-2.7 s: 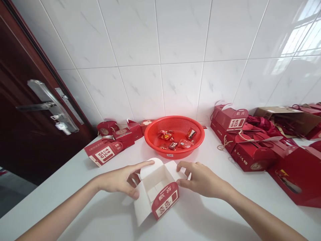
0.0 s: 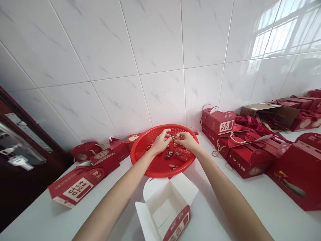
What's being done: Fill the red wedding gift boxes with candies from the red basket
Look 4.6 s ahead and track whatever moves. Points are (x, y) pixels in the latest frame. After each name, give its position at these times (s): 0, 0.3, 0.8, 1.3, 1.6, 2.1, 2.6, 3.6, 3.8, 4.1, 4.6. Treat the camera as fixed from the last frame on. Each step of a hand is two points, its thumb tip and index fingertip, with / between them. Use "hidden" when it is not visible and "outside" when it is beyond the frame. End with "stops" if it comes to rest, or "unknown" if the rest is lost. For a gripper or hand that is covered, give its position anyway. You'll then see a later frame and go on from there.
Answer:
handful of red wrapped candies: (177, 139) (183, 134) (181, 135) (179, 137) (178, 138) (179, 136) (179, 136) stops
left hand: (171, 138)/(173, 133) (177, 169)/(182, 154) (168, 146)/(172, 141) (168, 138)/(169, 130) (170, 136)/(172, 127) (160, 138)/(165, 130) (163, 141)/(165, 140) (172, 146)/(176, 143) unknown
right hand: (175, 141)/(177, 139) (179, 132)/(181, 132) (179, 130)/(181, 131) (176, 132)/(177, 133) (175, 133)/(178, 136) (176, 134)/(177, 132) (179, 132)/(181, 131) (182, 129)/(184, 128) (182, 129)/(184, 128) (179, 130)/(183, 128) (177, 132)/(180, 130)

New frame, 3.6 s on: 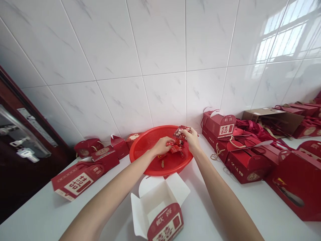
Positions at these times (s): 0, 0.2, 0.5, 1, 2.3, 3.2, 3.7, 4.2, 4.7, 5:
red gift box with arched flaps: (160, 210) (160, 210) (160, 210) (160, 210) (160, 210) (160, 210) (160, 210) (160, 210) (162, 218) (172, 231)
handful of red wrapped candies: (181, 135) (181, 135) (182, 135) (180, 135) (179, 134) (158, 177) (171, 229) stops
red packet with round gold emblem: hidden hidden hidden hidden (158, 137) (153, 147) (158, 147) (169, 146) (178, 143) (178, 145)
right hand: (181, 130)/(184, 130) (181, 130)/(184, 129) (179, 131)/(183, 129) (176, 133)/(179, 131) (175, 133)/(178, 130) (149, 196)/(153, 191) (162, 151)/(163, 139) (174, 143)/(171, 134) (187, 137)/(182, 131) (182, 140)/(178, 136)

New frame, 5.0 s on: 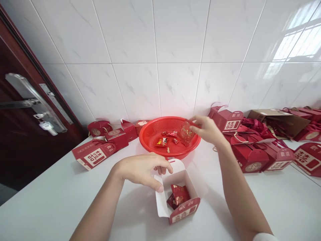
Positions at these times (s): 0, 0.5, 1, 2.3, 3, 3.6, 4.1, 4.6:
red gift box with arched flaps: (180, 196) (180, 196) (179, 198) (178, 197) (184, 200) (186, 198) (202, 180) (233, 128)
red packet with round gold emblem: (187, 132) (186, 144) stops
left hand: (162, 192)/(170, 178) (164, 191)/(172, 173) (162, 194)/(172, 171) (164, 191)/(175, 171) (177, 185)/(181, 173) (187, 208)/(186, 194) (177, 170)/(179, 161) (172, 161)/(171, 156)
right hand: (191, 128)/(187, 125) (179, 140)/(176, 139) (172, 132)/(168, 128) (186, 209)/(186, 190) (190, 190)/(193, 180) (180, 211)/(186, 182) (203, 182)/(204, 169) (232, 124)/(239, 121)

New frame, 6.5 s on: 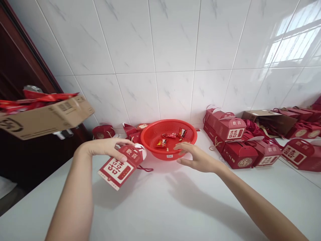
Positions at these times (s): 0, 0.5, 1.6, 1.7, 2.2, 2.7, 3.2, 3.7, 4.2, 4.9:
red gift box with red cord handles: (122, 165) (170, 173) (177, 182) (178, 183) (178, 181) (176, 184) stops
left hand: (127, 161)/(134, 148) (161, 188)/(175, 147) (168, 196)/(164, 176) (165, 201)/(164, 175) (161, 175)/(165, 164) (171, 152)/(172, 138) (171, 139)/(169, 138) (169, 130)/(165, 131) (168, 131)/(167, 126) (167, 134)/(170, 127)
right hand: (177, 160)/(173, 152) (179, 157)/(175, 151) (187, 179)/(192, 168) (189, 184)/(191, 168) (190, 181)/(190, 165) (174, 133)/(174, 130) (175, 139)/(178, 139) (177, 134)/(177, 134) (174, 136)/(170, 133) (174, 141)/(173, 135)

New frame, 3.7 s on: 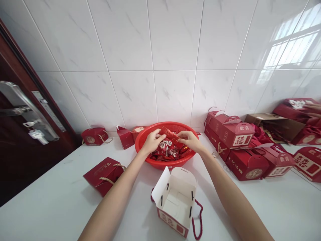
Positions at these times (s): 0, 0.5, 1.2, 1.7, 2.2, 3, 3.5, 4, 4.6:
red packet with gold characters: (170, 135) (170, 136) (172, 140) (173, 141) (172, 140) stops
left hand: (167, 135)/(164, 136) (166, 136)/(166, 130) (166, 139)/(169, 131) (171, 138)/(168, 141) (167, 134)/(164, 139) (168, 135)/(166, 140) (168, 134)/(165, 141) (165, 130)/(163, 137) (164, 132)/(162, 132)
right hand: (177, 140)/(176, 140) (174, 143)/(169, 138) (174, 148)/(172, 141) (173, 148)/(180, 146) (173, 147)/(177, 147) (172, 148)/(181, 144) (173, 146)/(179, 144) (173, 150)/(176, 149) (173, 150)/(177, 149)

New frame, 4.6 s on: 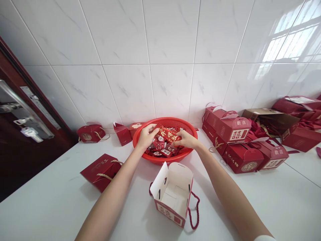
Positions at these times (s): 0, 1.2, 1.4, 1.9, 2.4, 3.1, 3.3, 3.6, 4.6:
red packet with gold characters: (168, 135) (170, 134) (170, 132) (177, 133) (180, 130) (179, 134) (177, 133) (175, 123) (165, 134)
left hand: (161, 128)/(159, 128) (164, 132)/(164, 128) (166, 136)/(165, 127) (169, 155)/(171, 143) (168, 154)/(169, 153) (167, 149)/(169, 149) (164, 146)/(167, 146) (169, 138)/(170, 136) (158, 124)/(156, 132)
right hand: (171, 146)/(175, 145) (173, 143)/(175, 140) (173, 140)/(177, 140) (178, 130)/(179, 130) (179, 126)/(179, 125) (179, 126)/(182, 129) (181, 125)/(183, 127) (182, 122)/(183, 123) (164, 153)/(167, 135)

